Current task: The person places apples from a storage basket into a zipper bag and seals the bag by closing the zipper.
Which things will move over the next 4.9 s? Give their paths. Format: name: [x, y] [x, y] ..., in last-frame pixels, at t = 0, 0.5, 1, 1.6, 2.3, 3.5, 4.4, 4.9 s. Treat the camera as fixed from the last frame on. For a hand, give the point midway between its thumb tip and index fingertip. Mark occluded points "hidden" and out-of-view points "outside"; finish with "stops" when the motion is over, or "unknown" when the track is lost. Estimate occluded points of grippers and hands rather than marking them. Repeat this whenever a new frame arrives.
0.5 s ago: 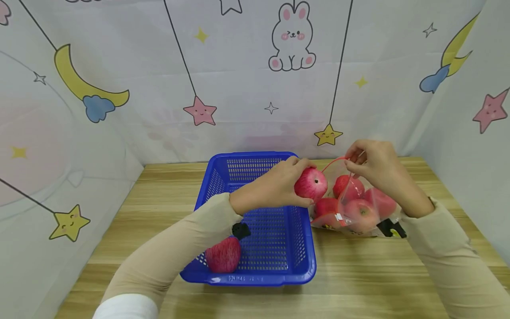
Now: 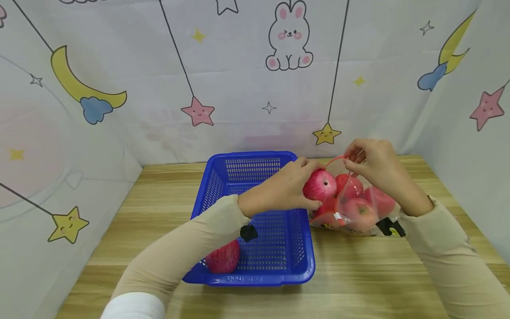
red streaked apple: [320, 187] [327, 188] [329, 190] [331, 191] [350, 192] stops
left hand: [318, 185] [325, 185] [328, 186] [325, 188] [312, 185] [260, 204] [240, 229] [233, 242]
right hand: [340, 162] [340, 162] [340, 162] [342, 162] [342, 161] [350, 153] stops

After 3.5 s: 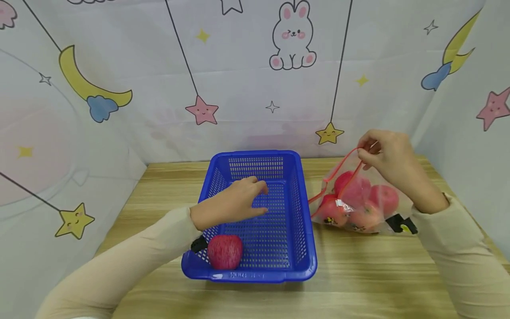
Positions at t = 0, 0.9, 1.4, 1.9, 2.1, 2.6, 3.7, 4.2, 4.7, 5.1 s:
large red streaked apple: [225, 252] [225, 252] [225, 252] [224, 252] [224, 251] [225, 252] [231, 241] [253, 223] [293, 200] [311, 193]
left hand: [263, 203] [243, 227] [236, 239] [231, 246] [231, 247] [231, 247] [238, 235] [260, 216] [296, 195] [311, 189]
right hand: [353, 152] [356, 150] [355, 152] [352, 155] [352, 154] [353, 155] [349, 159] [345, 163] stops

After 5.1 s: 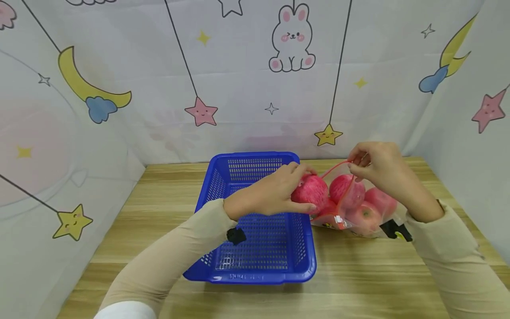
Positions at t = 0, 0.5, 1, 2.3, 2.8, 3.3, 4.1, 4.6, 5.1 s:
large red streaked apple: [310, 194] [322, 188] [329, 189] [350, 213] stops
left hand: [310, 190] [320, 185] [325, 185] [327, 212] [316, 203] [307, 180] stops
right hand: [344, 166] [344, 166] [343, 165] [344, 166] [343, 167] [342, 168] [338, 172] [337, 175] [347, 202]

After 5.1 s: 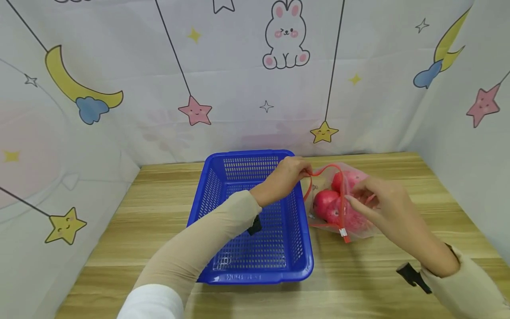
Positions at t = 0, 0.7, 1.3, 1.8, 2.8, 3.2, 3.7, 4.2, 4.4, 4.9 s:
clear zipper bag with red seal: [345, 200] [354, 199] [356, 197] [356, 192] [359, 187] [357, 190] stops
left hand: [305, 175] [306, 174] [306, 171] [306, 163] [305, 166] [300, 160] [298, 157] [309, 151] [314, 147] [345, 141]
right hand: [344, 199] [341, 237] [352, 231] [384, 215] [419, 158] [413, 159] [403, 159] [400, 157] stops

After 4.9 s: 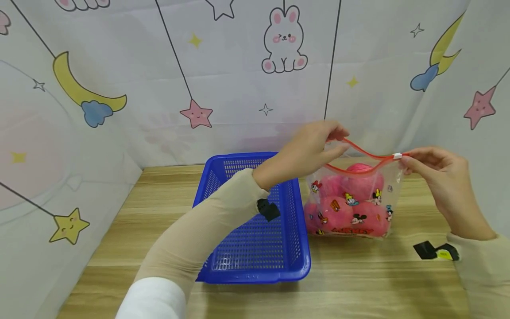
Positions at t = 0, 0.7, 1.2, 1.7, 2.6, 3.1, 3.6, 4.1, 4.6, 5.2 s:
left hand: [341, 143] [378, 147] [391, 153] [387, 152] [385, 157] stops

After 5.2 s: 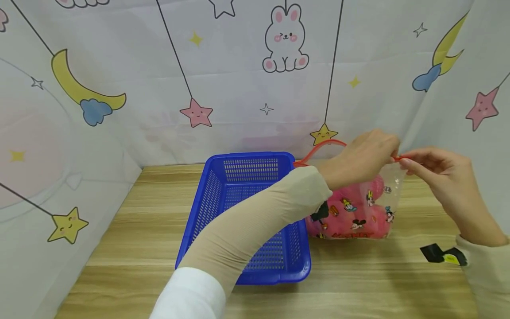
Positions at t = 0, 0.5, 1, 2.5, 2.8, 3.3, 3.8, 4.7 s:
right hand: [396, 161] [397, 163] [399, 163] [402, 164] [402, 165] [403, 166] stops

